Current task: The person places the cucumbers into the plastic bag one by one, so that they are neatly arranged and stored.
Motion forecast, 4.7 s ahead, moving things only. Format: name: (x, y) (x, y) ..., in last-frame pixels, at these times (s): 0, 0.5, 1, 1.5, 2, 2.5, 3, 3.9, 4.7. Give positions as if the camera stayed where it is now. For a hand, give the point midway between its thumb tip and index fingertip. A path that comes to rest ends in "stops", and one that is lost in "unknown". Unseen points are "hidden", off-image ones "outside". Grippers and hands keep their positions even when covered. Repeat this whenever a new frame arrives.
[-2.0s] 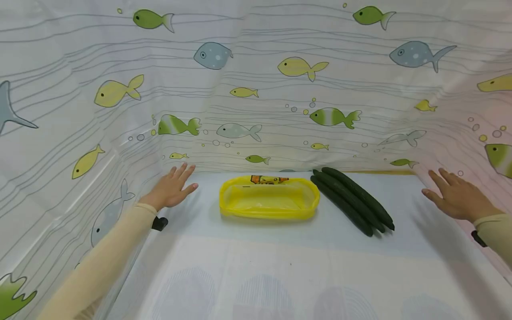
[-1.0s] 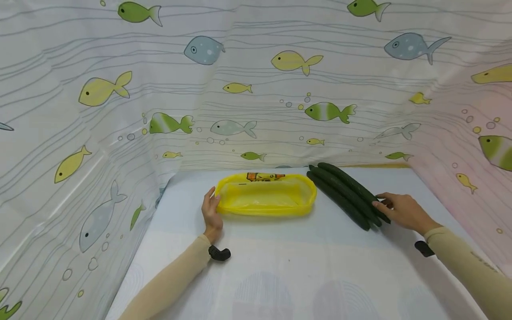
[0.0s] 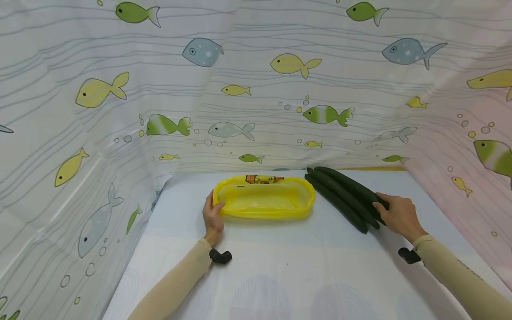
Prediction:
curved dark green cucumber: (354, 186) (355, 182) (354, 172) (332, 171) (301, 174) (273, 184) (261, 189) stops
right hand: (372, 200) (376, 194) (382, 180) (362, 178) (333, 179) (304, 186) (289, 189) (279, 185) (279, 182)

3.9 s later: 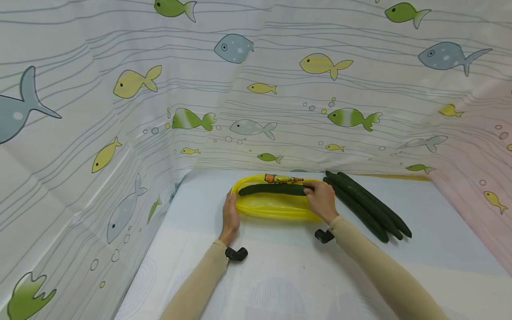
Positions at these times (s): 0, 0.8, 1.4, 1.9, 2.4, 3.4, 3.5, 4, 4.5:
right hand: (300, 186) (299, 184) (293, 188) (287, 193) (288, 196) (287, 199) (286, 198) (293, 201) (335, 191)

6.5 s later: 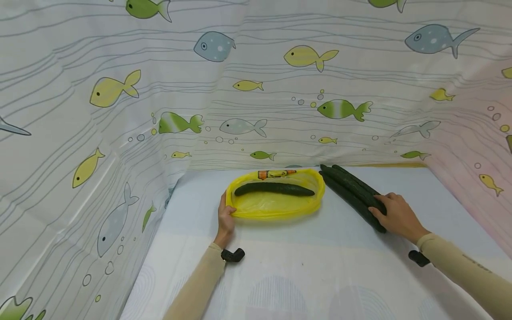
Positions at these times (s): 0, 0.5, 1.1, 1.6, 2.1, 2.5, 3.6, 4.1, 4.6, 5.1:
long dark green cucumber: (363, 191) (363, 191) (363, 191) (363, 188) (362, 181) (357, 169) (306, 176) (280, 182) (273, 183) (272, 187)
right hand: (369, 204) (373, 208) (375, 208) (377, 201) (384, 186) (386, 175) (332, 178) (308, 180) (294, 180) (284, 184)

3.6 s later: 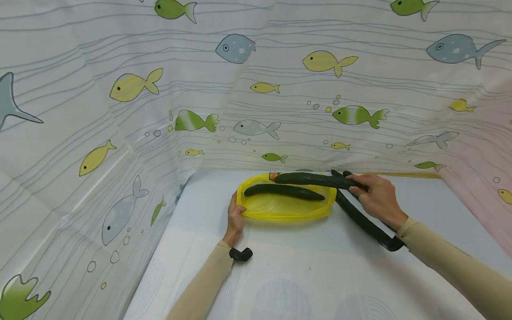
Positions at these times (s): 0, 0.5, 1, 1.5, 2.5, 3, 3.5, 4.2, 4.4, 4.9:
long dark green cucumber: (320, 180) (293, 185) (286, 185) (285, 189) (284, 197) stops
right hand: (346, 183) (321, 184) (307, 183) (296, 187) (298, 198) (300, 202) (302, 205) (302, 208) stops

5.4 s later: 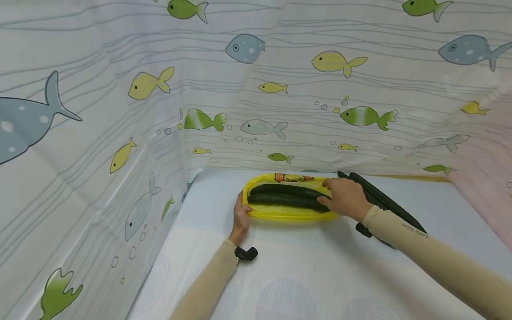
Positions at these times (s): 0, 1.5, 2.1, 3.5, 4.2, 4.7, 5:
slender dark green cucumber: hidden (366, 219) (367, 219) (368, 205) (362, 189) (342, 183) (330, 187)
right hand: (318, 195) (381, 234) (379, 234) (387, 221) (389, 203) (370, 194) (358, 196)

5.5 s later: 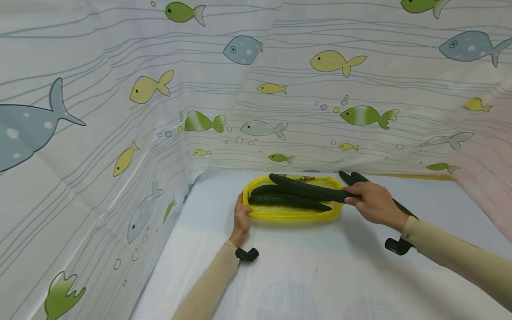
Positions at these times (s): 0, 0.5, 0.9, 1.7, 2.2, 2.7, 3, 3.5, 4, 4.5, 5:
slender dark green cucumber: (314, 192) (309, 187) (298, 197) (289, 202) stops
right hand: (340, 196) (339, 193) (329, 197) (309, 202) (310, 212) (311, 216) (312, 215) (313, 216) (314, 216) (312, 207) (310, 202)

